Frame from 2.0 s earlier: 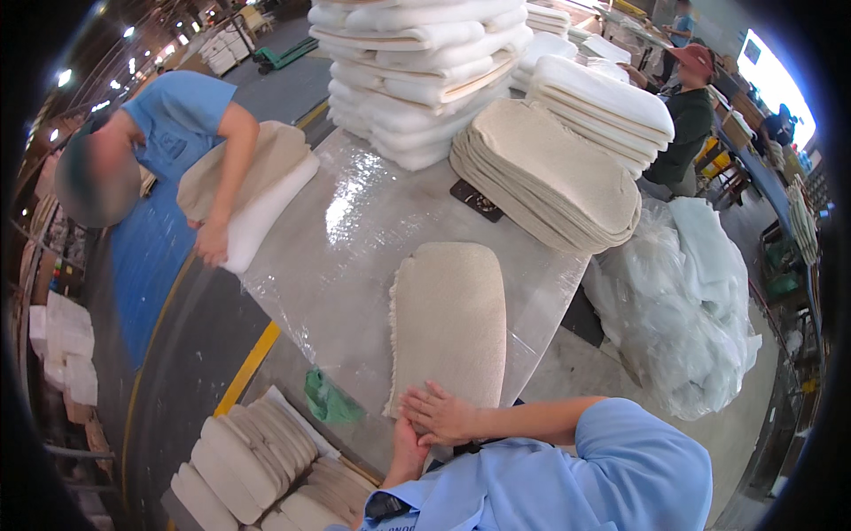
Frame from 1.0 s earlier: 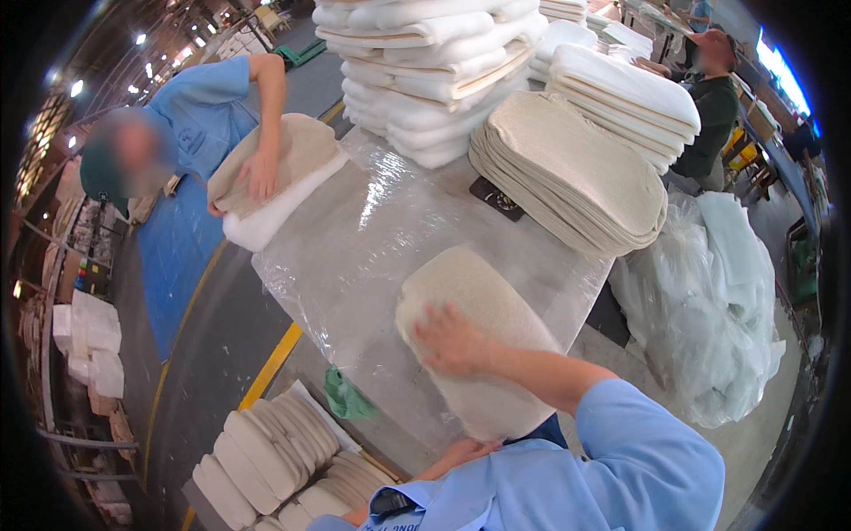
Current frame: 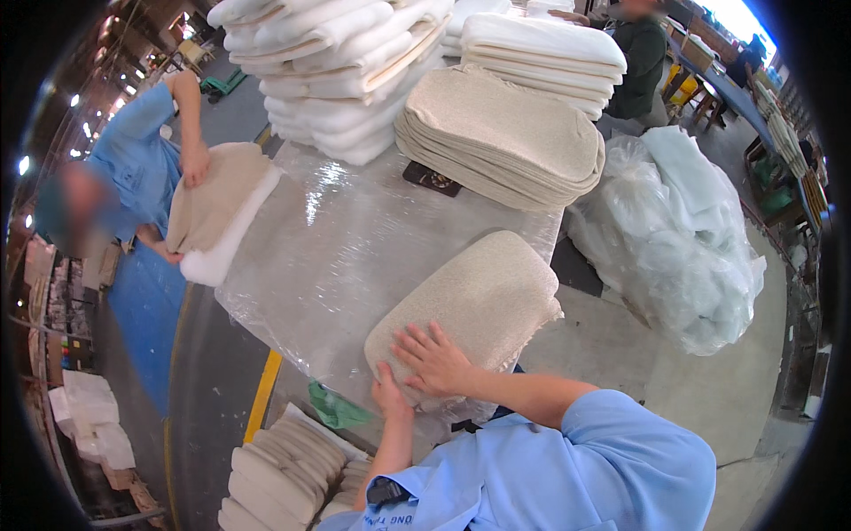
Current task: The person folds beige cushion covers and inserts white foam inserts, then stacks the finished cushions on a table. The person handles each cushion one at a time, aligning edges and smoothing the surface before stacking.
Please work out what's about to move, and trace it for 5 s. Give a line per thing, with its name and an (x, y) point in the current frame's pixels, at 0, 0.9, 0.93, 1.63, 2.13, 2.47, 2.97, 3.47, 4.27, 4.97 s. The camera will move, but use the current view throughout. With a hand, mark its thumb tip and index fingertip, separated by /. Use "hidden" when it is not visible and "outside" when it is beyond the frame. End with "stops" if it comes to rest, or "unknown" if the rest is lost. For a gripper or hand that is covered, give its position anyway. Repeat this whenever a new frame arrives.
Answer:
beige cushion: (465, 316) (465, 324) (466, 325) (459, 324) (457, 325) (461, 323) (463, 321) (446, 319) stops
left hand: (378, 359)/(384, 354) (448, 340)/(424, 311) (448, 339)/(424, 310) (470, 391)/(467, 360) (382, 360)/(363, 354) (377, 351)/(368, 353) (370, 354)/(365, 356) (435, 393)/(415, 394) (465, 396)/(419, 395) (404, 401)/(411, 380)
right hand: (405, 380)/(394, 345) (455, 329)/(450, 288) (453, 336)/(447, 296) (503, 278)/(508, 245) (508, 273)/(515, 244) (505, 279)/(511, 245) (515, 276)/(519, 249) (443, 274)/(427, 240) (414, 316)/(397, 286) (446, 269)/(426, 241)

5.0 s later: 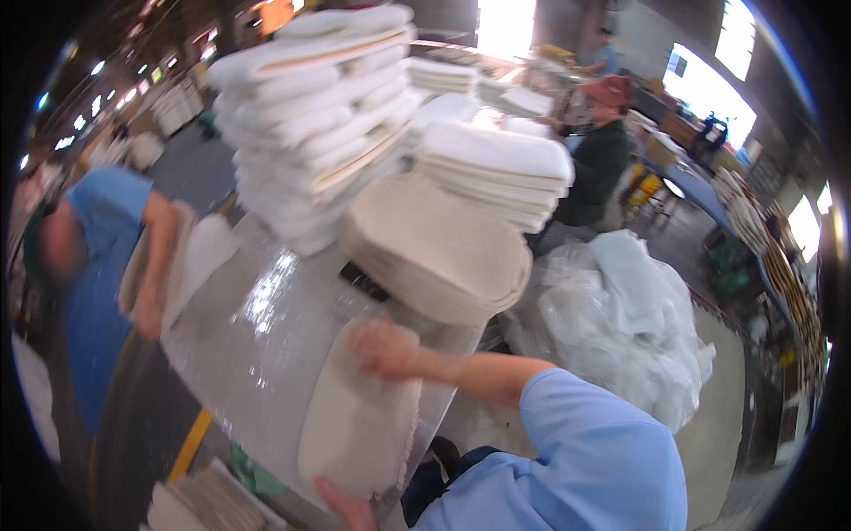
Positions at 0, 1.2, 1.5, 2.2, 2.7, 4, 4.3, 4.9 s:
beige cushion: (362, 412) (361, 408) (364, 429) outside outside hidden hidden hidden
left hand: (314, 477)/(325, 460) (312, 463)/(323, 455) (313, 487)/(319, 472) outside outside outside/(268, 524) unknown
right hand: (364, 369)/(351, 340) (378, 321)/(374, 297) (386, 349)/(384, 340) outside outside (462, 516)/(469, 503) (548, 478)/(550, 474) (547, 474)/(549, 470)

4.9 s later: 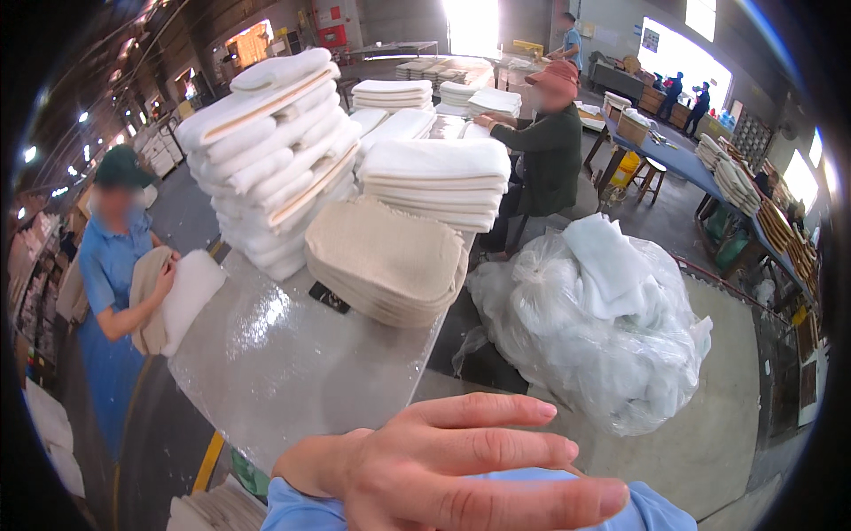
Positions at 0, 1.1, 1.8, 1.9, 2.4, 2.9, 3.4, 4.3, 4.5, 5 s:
white foam insert: (435, 158) (435, 158) (435, 171) (434, 171) (432, 162) (428, 146) (332, 372) (314, 410) stops
left hand: outside (348, 159)/(342, 154) (358, 166)/(351, 180) (358, 165)/(351, 180) (367, 143)/(359, 160) (335, 143)/(331, 154) (252, 424)/(254, 429) (236, 444)/(249, 440) (235, 463)/(242, 461) (251, 500)/(249, 502)
right hand: (526, 466)/(530, 461) (505, 167)/(507, 170) (499, 170)/(504, 174) (498, 169)/(500, 174) (501, 174)/(500, 179) (514, 160)/(511, 159) (379, 316)/(381, 301) (359, 377)/(370, 369) (360, 371)/(375, 362) (392, 363)/(397, 358)

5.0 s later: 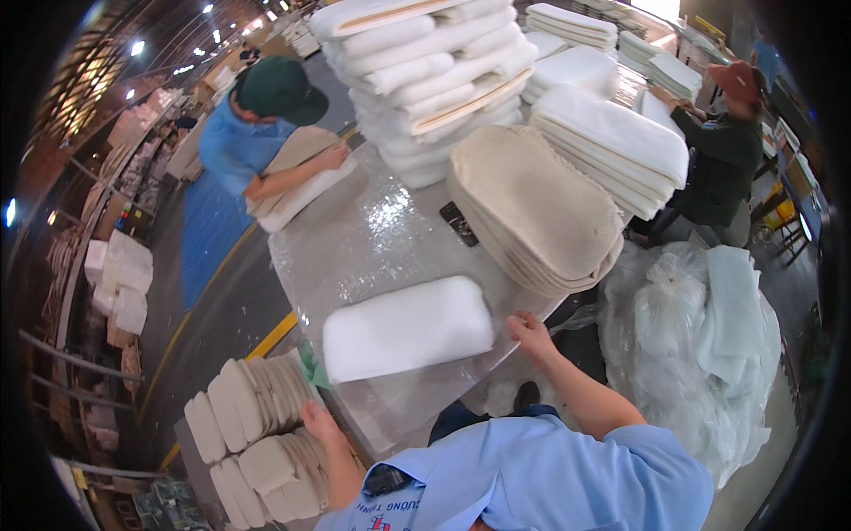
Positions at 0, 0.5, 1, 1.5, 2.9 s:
white foam insert: (407, 328) (404, 328) (385, 373) stops
left hand: (307, 395)/(304, 394) (333, 335)/(337, 338) (318, 357)/(323, 357) (411, 399)/(416, 372) (412, 403)/(418, 378)
right hand: (505, 318)/(513, 311) (471, 315)/(486, 307) (447, 390)/(465, 383) (500, 242)/(519, 224) (522, 209)/(532, 205)

